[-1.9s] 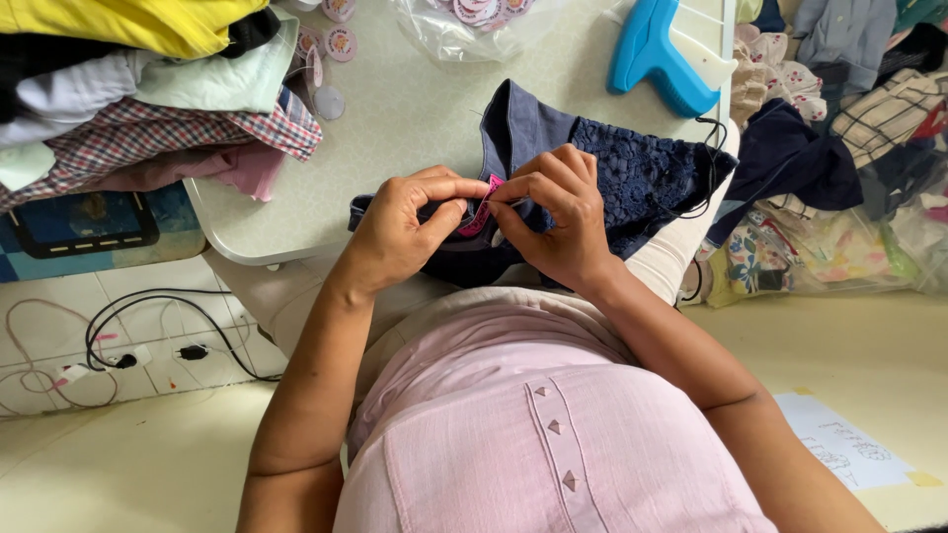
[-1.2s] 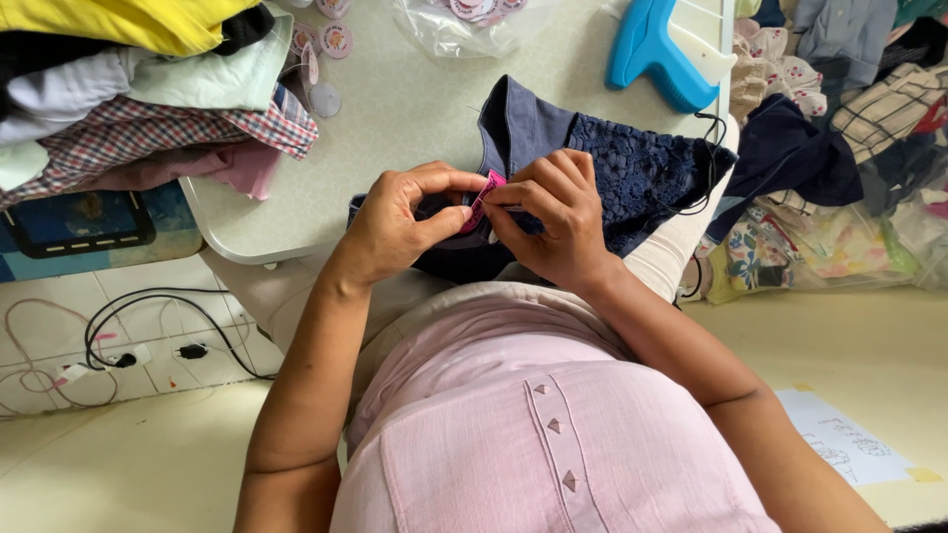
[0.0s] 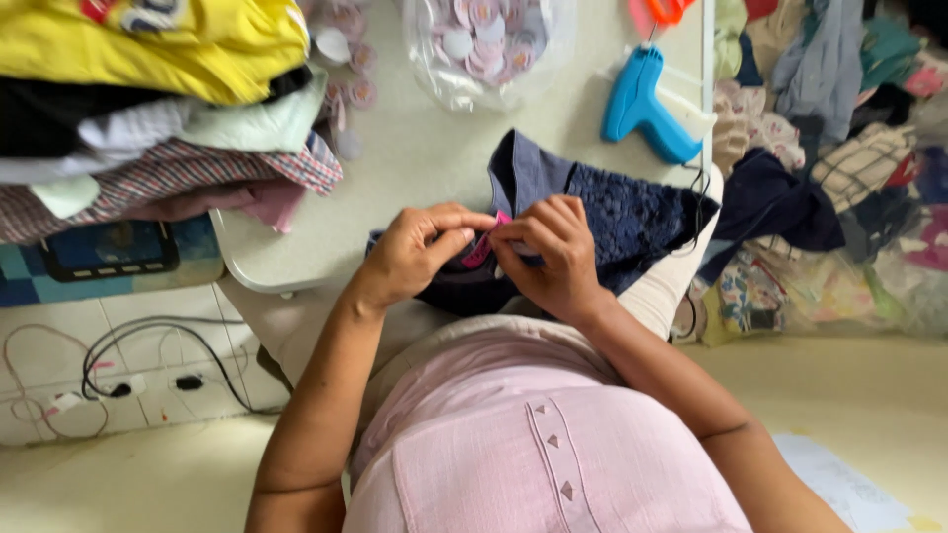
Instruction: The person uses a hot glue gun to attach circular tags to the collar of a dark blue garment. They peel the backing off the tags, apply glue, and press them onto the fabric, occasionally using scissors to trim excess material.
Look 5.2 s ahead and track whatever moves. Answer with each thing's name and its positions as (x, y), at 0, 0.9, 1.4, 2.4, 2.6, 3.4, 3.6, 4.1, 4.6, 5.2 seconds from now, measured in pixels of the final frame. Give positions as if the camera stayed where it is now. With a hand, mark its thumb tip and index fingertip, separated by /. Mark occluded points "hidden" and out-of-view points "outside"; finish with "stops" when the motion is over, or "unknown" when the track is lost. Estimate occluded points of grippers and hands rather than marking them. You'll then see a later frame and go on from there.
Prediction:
dark blue lace garment: (590, 230) (587, 256) (583, 256) (523, 272) (524, 270) (527, 264) (525, 267) (557, 255) stops
left hand: (473, 233)/(501, 218) (484, 233)/(500, 212) (490, 225)/(503, 205) (512, 207)/(523, 192) (510, 207)/(521, 192) (520, 214)/(525, 196) (516, 217)/(521, 199) (495, 236)/(498, 239) stops
right hand: (492, 232)/(496, 235) (493, 233)/(503, 242) (494, 225)/(499, 234) (506, 224)/(501, 224) (506, 224)/(501, 224) (519, 217)/(508, 196) (518, 218)/(514, 207) (506, 234)/(504, 230) stops

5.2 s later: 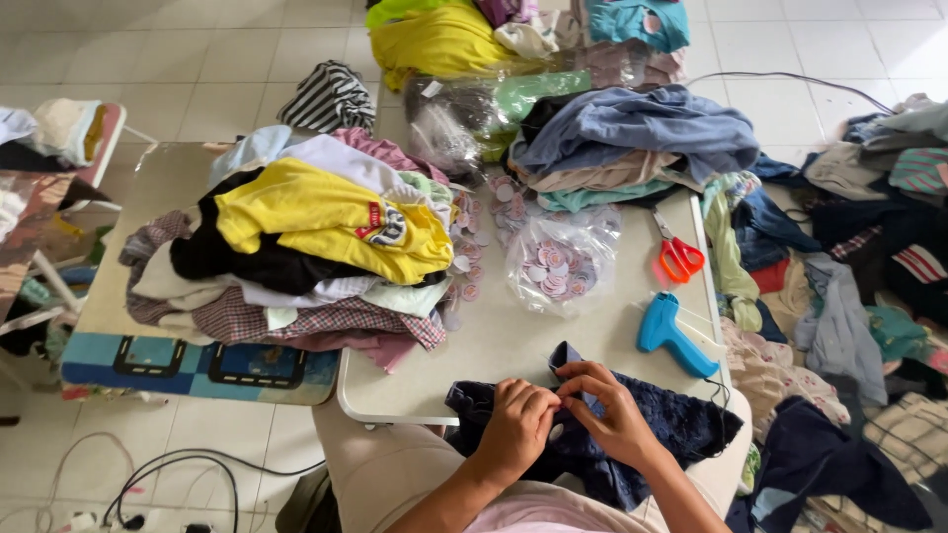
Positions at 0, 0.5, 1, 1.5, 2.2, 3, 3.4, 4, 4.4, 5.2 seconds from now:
left hand: (552, 403)/(557, 404) (554, 402)/(556, 403) (554, 401)/(555, 404) (554, 401)/(556, 400) (558, 398)/(553, 395) (550, 399)/(549, 395) (548, 403)/(552, 402) (541, 413)/(546, 407) (536, 413)/(534, 406) (537, 411)/(538, 411)
right hand: (565, 399)/(558, 400) (563, 399)/(561, 401) (563, 398)/(560, 400) (566, 397)/(561, 398) (561, 388)/(556, 389) (550, 397)/(553, 391) (549, 401)/(551, 394) stops

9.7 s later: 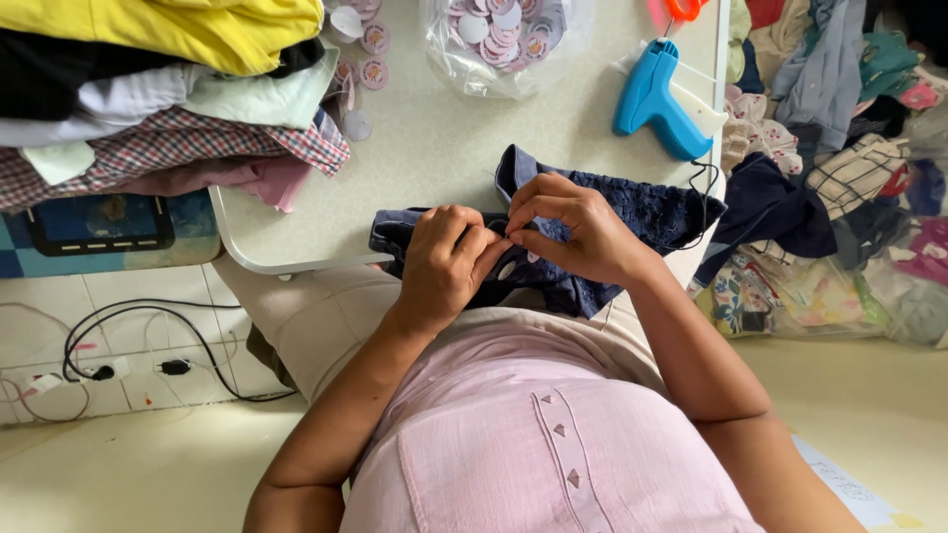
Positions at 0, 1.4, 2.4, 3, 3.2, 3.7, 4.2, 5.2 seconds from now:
dark blue lace garment: (566, 237) (578, 251) (580, 248) (583, 248) (583, 248) (582, 247) (582, 248) (581, 261)
left hand: (507, 238)/(489, 245) (511, 244)/(508, 247) (510, 233)/(509, 235) (501, 230)/(508, 229) (504, 234)/(506, 231) (498, 239)/(505, 233) (503, 231)/(502, 230) (506, 249)/(512, 243)

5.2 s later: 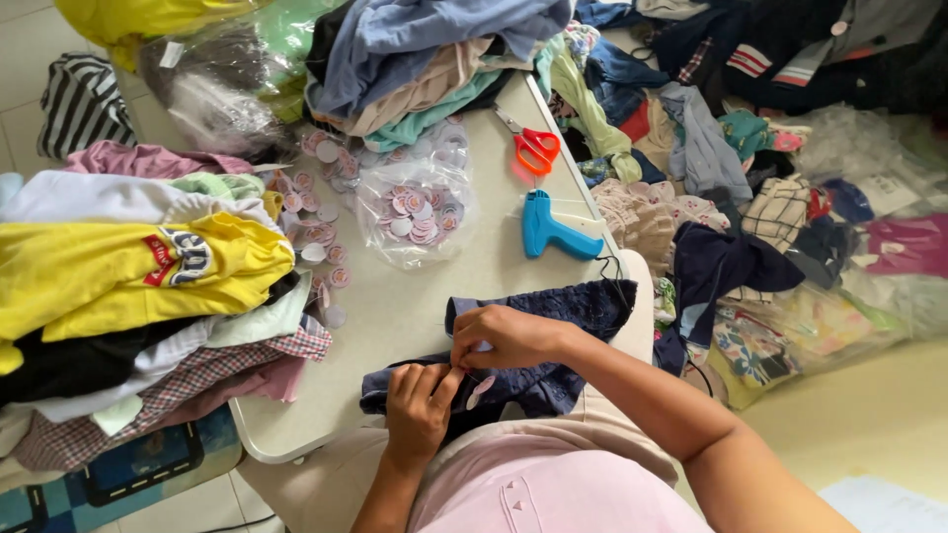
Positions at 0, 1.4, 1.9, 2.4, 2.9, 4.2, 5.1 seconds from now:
dark blue lace garment: (518, 367) (523, 366) (523, 370) (523, 365) (503, 353) (501, 353) (490, 342)
orange-handled scissors: (530, 144) (530, 144) (530, 144) (530, 144) (530, 144) (525, 149) (506, 373)
round paper tag: (483, 386) (486, 388) (486, 390) (488, 385) hidden (480, 364) (469, 309)
left hand: (454, 377)/(460, 370) (466, 376)/(465, 370) (466, 373)/(462, 375) (466, 374)/(462, 377) (436, 352)/(438, 358) (442, 375)/(438, 377) (441, 338)/(446, 342)
right hand: (462, 363)/(459, 371) (472, 369)/(473, 366) (470, 370)/(476, 367) (475, 349)/(474, 351) (451, 361)/(437, 343) (519, 161)/(526, 129) (514, 398)/(503, 362)

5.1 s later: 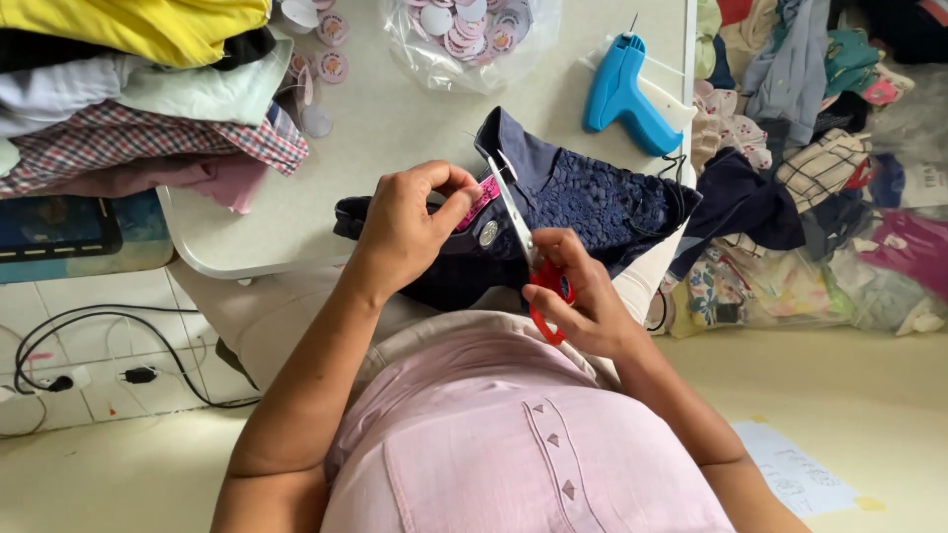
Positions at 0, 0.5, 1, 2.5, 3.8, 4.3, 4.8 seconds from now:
dark blue lace garment: (533, 219) (528, 232) (529, 224) (522, 237) (505, 219) (508, 221) (513, 236)
orange-handled scissors: (533, 259) (519, 261) (523, 267) (565, 172) (566, 103) (583, 96) (581, 211)
round paper tag: (507, 166) (484, 204) hidden (502, 131) (542, 82) (546, 93) (516, 205)
left hand: (472, 193)/(477, 201) (461, 240)/(448, 240) (466, 218)/(464, 224) (460, 276)/(463, 254) (435, 182)/(445, 184) (465, 212)/(460, 188) (486, 215)/(486, 207)
right hand: (531, 289)/(529, 244) (496, 289)/(513, 264) (503, 285)/(508, 250) (542, 169)/(540, 162) (546, 102)/(561, 85) (556, 89)/(576, 114) (531, 195)/(530, 207)

